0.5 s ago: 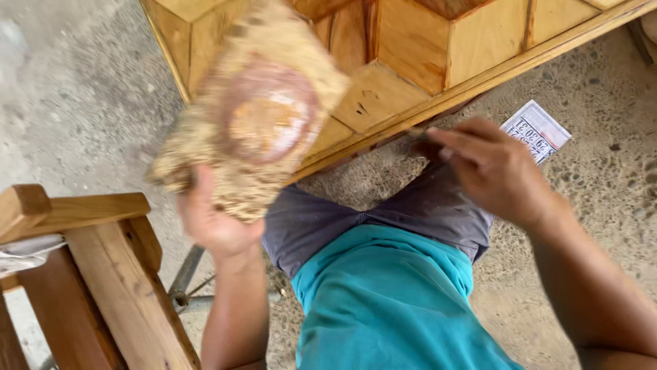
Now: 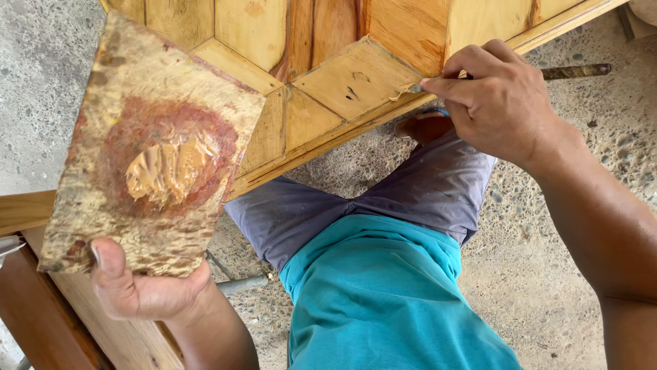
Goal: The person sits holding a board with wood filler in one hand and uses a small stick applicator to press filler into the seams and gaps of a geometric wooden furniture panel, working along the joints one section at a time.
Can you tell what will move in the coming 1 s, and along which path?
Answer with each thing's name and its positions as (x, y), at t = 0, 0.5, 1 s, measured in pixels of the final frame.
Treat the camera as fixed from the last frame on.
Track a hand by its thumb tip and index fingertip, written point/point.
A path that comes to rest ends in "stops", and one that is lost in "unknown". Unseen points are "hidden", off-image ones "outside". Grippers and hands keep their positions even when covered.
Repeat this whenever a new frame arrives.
wooden board with filler: (152, 149) (147, 159) (142, 166)
thin stick applicator: (503, 79) (509, 83) (527, 82)
left hand: (97, 246)/(92, 195) (94, 247)/(86, 187) (91, 249)/(74, 192)
right hand: (443, 95)/(422, 98) (460, 94)/(434, 98) (476, 94)/(448, 97)

